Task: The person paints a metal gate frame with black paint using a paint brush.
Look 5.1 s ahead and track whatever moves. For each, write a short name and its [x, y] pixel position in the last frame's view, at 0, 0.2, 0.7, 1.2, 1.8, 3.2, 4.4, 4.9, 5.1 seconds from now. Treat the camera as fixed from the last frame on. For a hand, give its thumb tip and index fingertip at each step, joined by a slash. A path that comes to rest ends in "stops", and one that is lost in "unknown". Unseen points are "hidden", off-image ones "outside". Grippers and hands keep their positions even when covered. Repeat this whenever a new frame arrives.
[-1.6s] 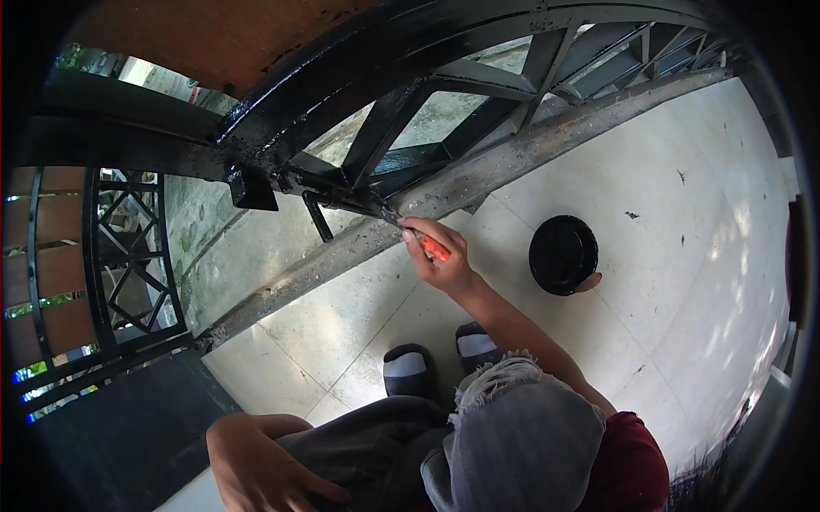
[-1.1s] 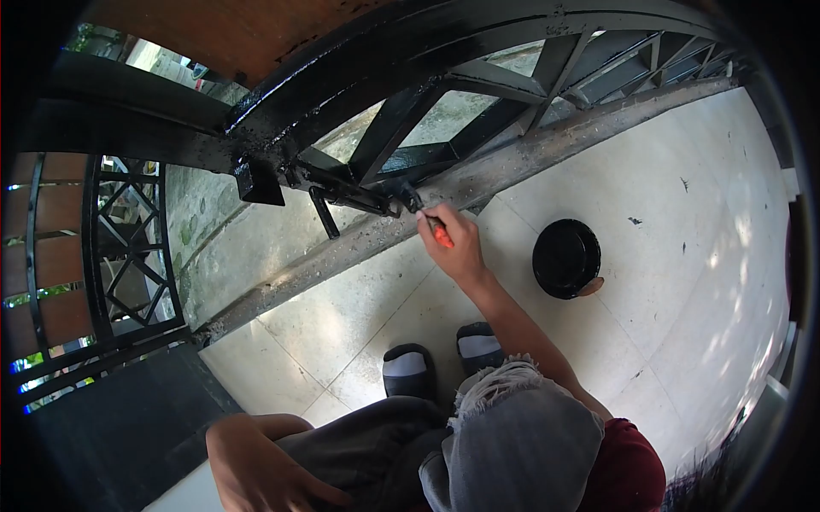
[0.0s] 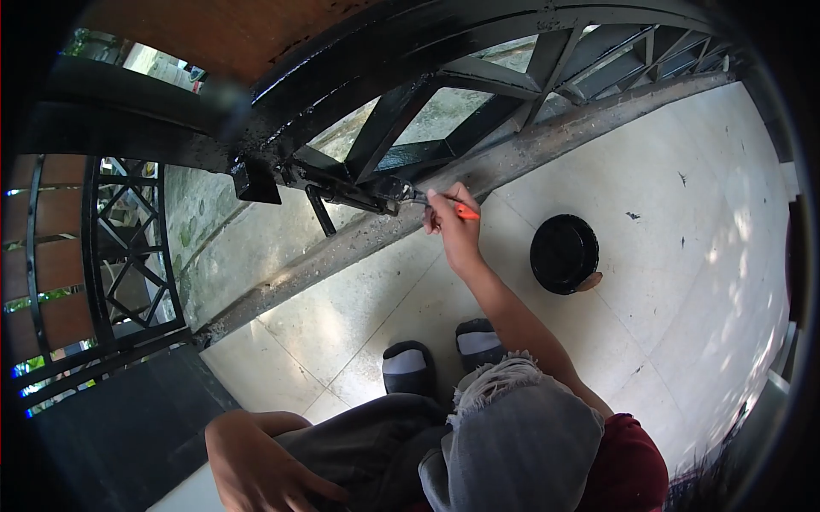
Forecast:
paint brush with orange handle: [428, 200] [432, 215] [441, 203] [448, 206] [416, 228] [445, 203] [472, 204] [432, 228] [515, 196]
left hand: outside outside outside outside outside outside [269, 508]/outside outside outside
right hand: [429, 195]/[439, 207] [428, 213]/[441, 218] [424, 214]/[438, 218] [443, 210]/[456, 203] [422, 236]/[429, 234] [434, 221]/[440, 217] [467, 214]/[474, 217] [450, 223]/[455, 226] [509, 202]/[511, 207]

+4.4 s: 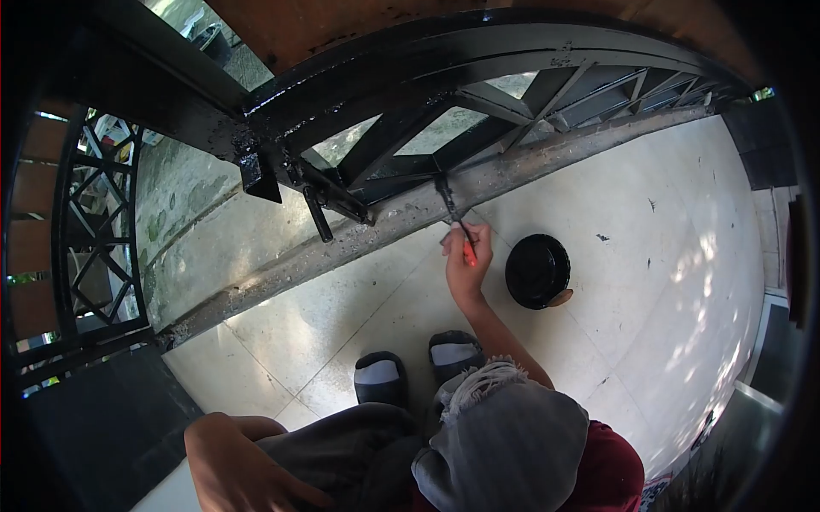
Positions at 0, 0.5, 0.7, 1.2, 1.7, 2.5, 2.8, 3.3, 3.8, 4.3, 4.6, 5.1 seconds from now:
paint brush with orange handle: [456, 219] [418, 240] [497, 214] [522, 197] [464, 206] [486, 164] [479, 208] [627, 273] [643, 246] [606, 239] [580, 265] [581, 267]
left hand: outside outside outside outside outside outside [199, 499]/outside [259, 481]/[314, 507] [368, 475]/[417, 458] outside outside/[711, 478] outside
right hand: [451, 229]/[457, 232] [436, 237]/[441, 240] [492, 219]/[492, 224] [514, 212]/[517, 217] [468, 213]/[479, 211] [468, 185]/[480, 183] [478, 220]/[494, 221] [630, 298]/[635, 279] [656, 266]/[650, 249] [610, 239]/[615, 239] [579, 274]/[581, 266] [580, 270]/[585, 263]

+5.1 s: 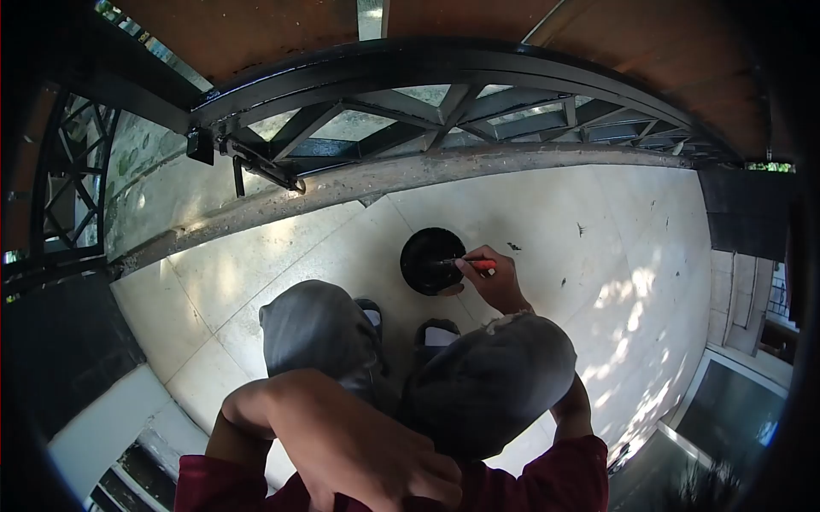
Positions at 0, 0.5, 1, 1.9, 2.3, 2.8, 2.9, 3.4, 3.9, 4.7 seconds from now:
paint brush with orange handle: [461, 262] [459, 269] [472, 279] [460, 283] [460, 279] [466, 283] [469, 281] hidden hidden [479, 280]
left hand: outside [464, 494]/[469, 479] [500, 479]/[509, 487] [474, 464]/[499, 475] [479, 440]/[494, 443] [501, 462]/[507, 451] [487, 435]/[504, 423] [550, 325]/[542, 313] [559, 383]/[556, 371] outside
right hand: [459, 265]/[466, 260] [456, 274]/[462, 268] [466, 280]/[477, 278] [456, 285]/[464, 283] [457, 279]/[465, 279] [463, 280]/[469, 279] [466, 278]/[473, 277] [425, 272]/[431, 271] [448, 292]/[455, 290] [478, 273]/[484, 274]

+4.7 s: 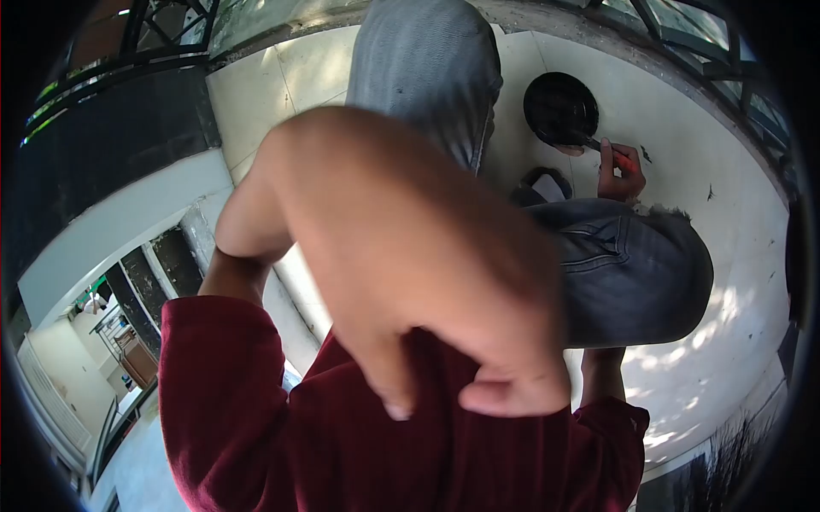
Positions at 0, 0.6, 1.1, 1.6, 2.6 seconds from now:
paint brush with orange handle: [602, 150] [599, 142] [607, 131] [633, 116] [633, 124]
left hand: [419, 406]/[457, 387] [448, 341]/[463, 330] [463, 293]/[511, 273] [636, 289]/[673, 287] [716, 146]/[706, 65]
right hand: [605, 141]/[610, 146] [600, 138]/[604, 143] [607, 133]/[613, 127] [654, 125]/[652, 122] [648, 127]/[648, 124]

